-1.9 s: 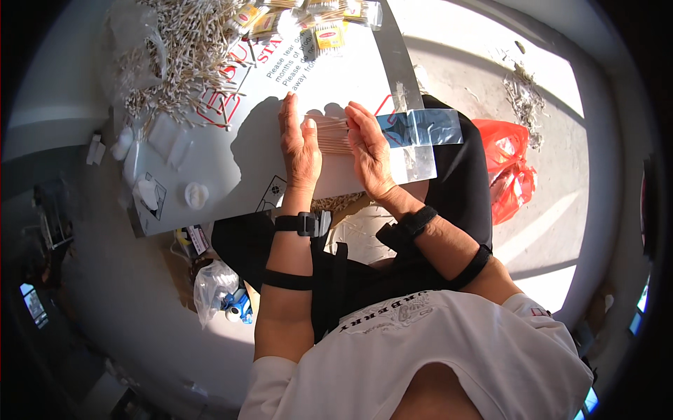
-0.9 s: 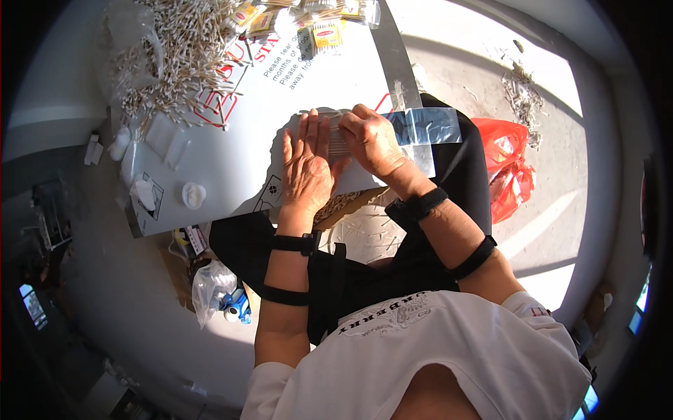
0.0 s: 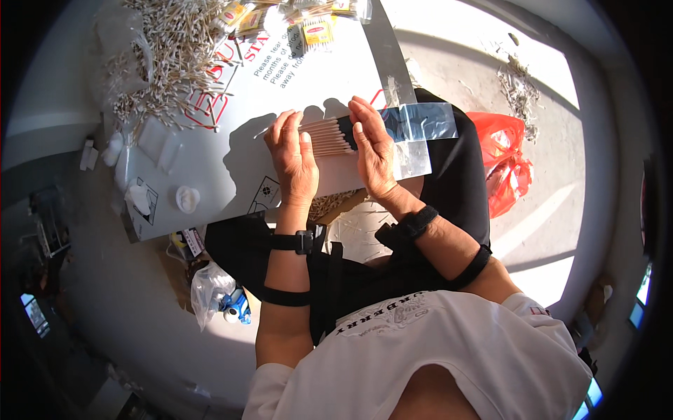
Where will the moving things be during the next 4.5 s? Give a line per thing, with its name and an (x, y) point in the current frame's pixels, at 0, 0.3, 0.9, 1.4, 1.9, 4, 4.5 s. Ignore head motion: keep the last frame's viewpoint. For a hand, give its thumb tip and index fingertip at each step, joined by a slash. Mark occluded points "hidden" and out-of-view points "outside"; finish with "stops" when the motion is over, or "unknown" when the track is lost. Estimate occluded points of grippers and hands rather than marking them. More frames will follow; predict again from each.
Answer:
left hand: (307, 133)/(302, 112) (302, 124)/(287, 100) unknown
right hand: (354, 126)/(352, 103) (347, 115)/(342, 96) (353, 144)/(356, 140) (350, 123)/(345, 99) (362, 129)/(360, 122) (357, 145)/(357, 139) (355, 146)/(354, 134)

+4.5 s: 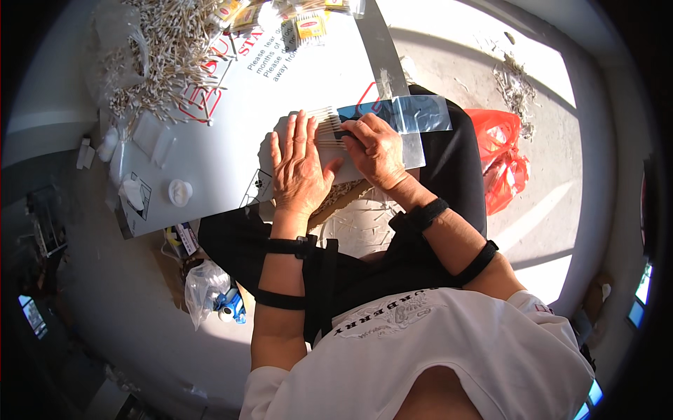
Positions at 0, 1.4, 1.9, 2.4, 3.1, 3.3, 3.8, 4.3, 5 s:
row of wooden cotton swabs: (323, 127) (323, 128) (325, 129) (325, 131) (327, 131) (326, 133) (316, 136) (351, 119) (352, 127)
right hand: (348, 139)/(347, 127) (347, 145)/(348, 139) (346, 139)/(345, 130) (344, 130)/(341, 125) (342, 123)/(340, 114) (340, 118)/(335, 106) (336, 126)/(331, 103) (367, 99)/(360, 82) unknown

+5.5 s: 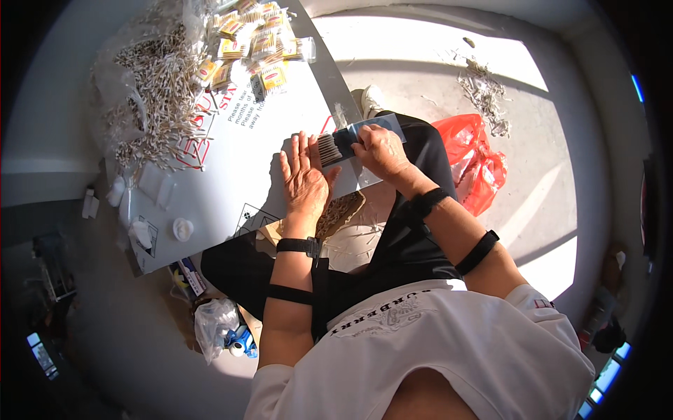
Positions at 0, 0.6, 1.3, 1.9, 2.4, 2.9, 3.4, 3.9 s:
row of wooden cotton swabs: (325, 150) (338, 143) (345, 142) (347, 140) (352, 141) (351, 142) (352, 149) (351, 150)
small clear plastic bag: (383, 128) (371, 129) (375, 130) (366, 135) (372, 136) (364, 137) (370, 142) (369, 143)
left hand: (335, 165)/(310, 135) (353, 157)/(319, 130) (363, 163)/(334, 132) (357, 150)/(328, 121) (328, 136)/(309, 120) (336, 132)/(316, 118) (263, 94)/(242, 88) (246, 98)/(235, 79)
right hand: (356, 145)/(362, 138) (357, 140)/(362, 143) (356, 140)/(364, 142) (365, 129)/(371, 128) (375, 130)/(377, 140) (365, 131)/(368, 143) (376, 130)/(370, 140) (377, 131)/(372, 140)

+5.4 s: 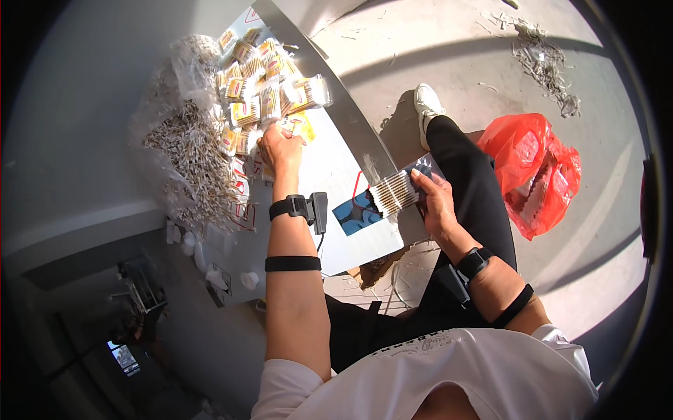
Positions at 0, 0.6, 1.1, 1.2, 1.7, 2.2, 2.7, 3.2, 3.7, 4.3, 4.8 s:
yellow and red paper label: (288, 128) (372, 197) (381, 199) (381, 199) (386, 198) (387, 194) (392, 189) (395, 191) (392, 191) (393, 192) (397, 182)
left hand: (299, 139)/(286, 137) (362, 186)/(361, 193) (368, 191)/(367, 195) (366, 191)/(366, 196) (372, 191)/(370, 196) (367, 186)/(370, 188) (376, 186)/(376, 184) (378, 186)/(379, 178) (386, 198)/(347, 175) (406, 206)/(358, 184) (412, 211)/(382, 176)
right hand: (414, 172)/(411, 177) (407, 171)/(407, 171) (405, 173)/(405, 171) (405, 172)/(406, 171) (404, 172)/(406, 171) (404, 172)/(405, 171) (404, 172)/(406, 170) (405, 172)/(405, 171) (412, 167)/(411, 178) (409, 167)/(406, 179) (399, 176)/(402, 176)

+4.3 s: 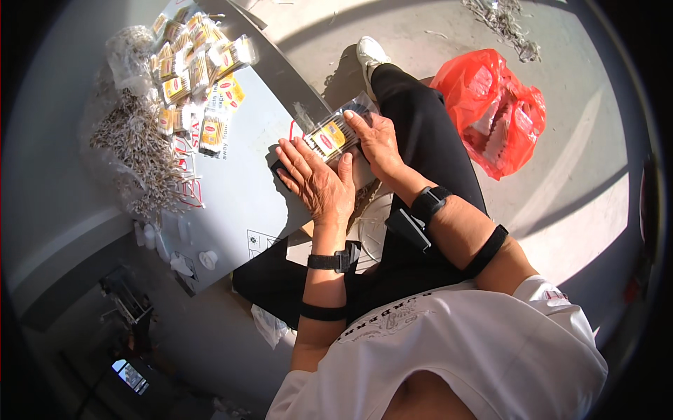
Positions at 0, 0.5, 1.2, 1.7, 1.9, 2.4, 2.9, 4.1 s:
yellow and red paper label: (328, 139) (331, 128) (328, 137) (328, 136) (330, 137) (328, 139) (340, 132) (331, 137)
left hand: (349, 154)/(293, 139) (358, 159)/(317, 127) (362, 178)/(317, 151) (357, 180)/(318, 153) (340, 173)/(301, 150) (303, 145)/(275, 124) (362, 151)/(324, 116) (230, 199)/(231, 203)
right hand: (345, 112)/(345, 126) (336, 124)/(340, 124) (338, 124)/(341, 124) (340, 134)/(343, 126) (346, 126)/(348, 124) (345, 115)/(344, 120) (346, 118)/(348, 119) (300, 183)/(296, 180)

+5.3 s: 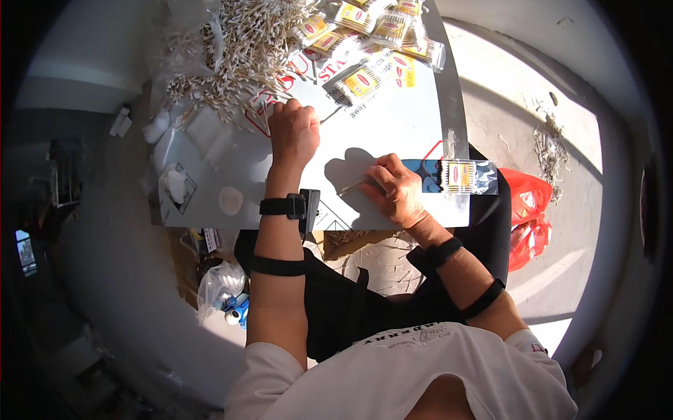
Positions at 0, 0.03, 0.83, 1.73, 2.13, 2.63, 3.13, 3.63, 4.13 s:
small bunch of cotton swabs: (324, 119) (326, 125) (309, 127) (282, 119) (321, 143) (333, 152) (364, 168) (369, 168) (369, 174)
left hand: (310, 121)/(312, 123) (312, 125)/(314, 126) (303, 142)/(302, 140) (273, 120)/(265, 123) (303, 140)/(303, 137) (319, 156)/(320, 146) (344, 154)/(344, 139) (373, 187)/(349, 153) (351, 160)/(343, 137)
right hand: (367, 188)/(371, 174) (366, 188)/(370, 174) (366, 185)/(366, 175) (368, 185)/(368, 176) (368, 185)/(368, 178) (370, 186)/(368, 176) (388, 149)/(384, 131) (389, 159)/(386, 153) (389, 156)/(387, 133)

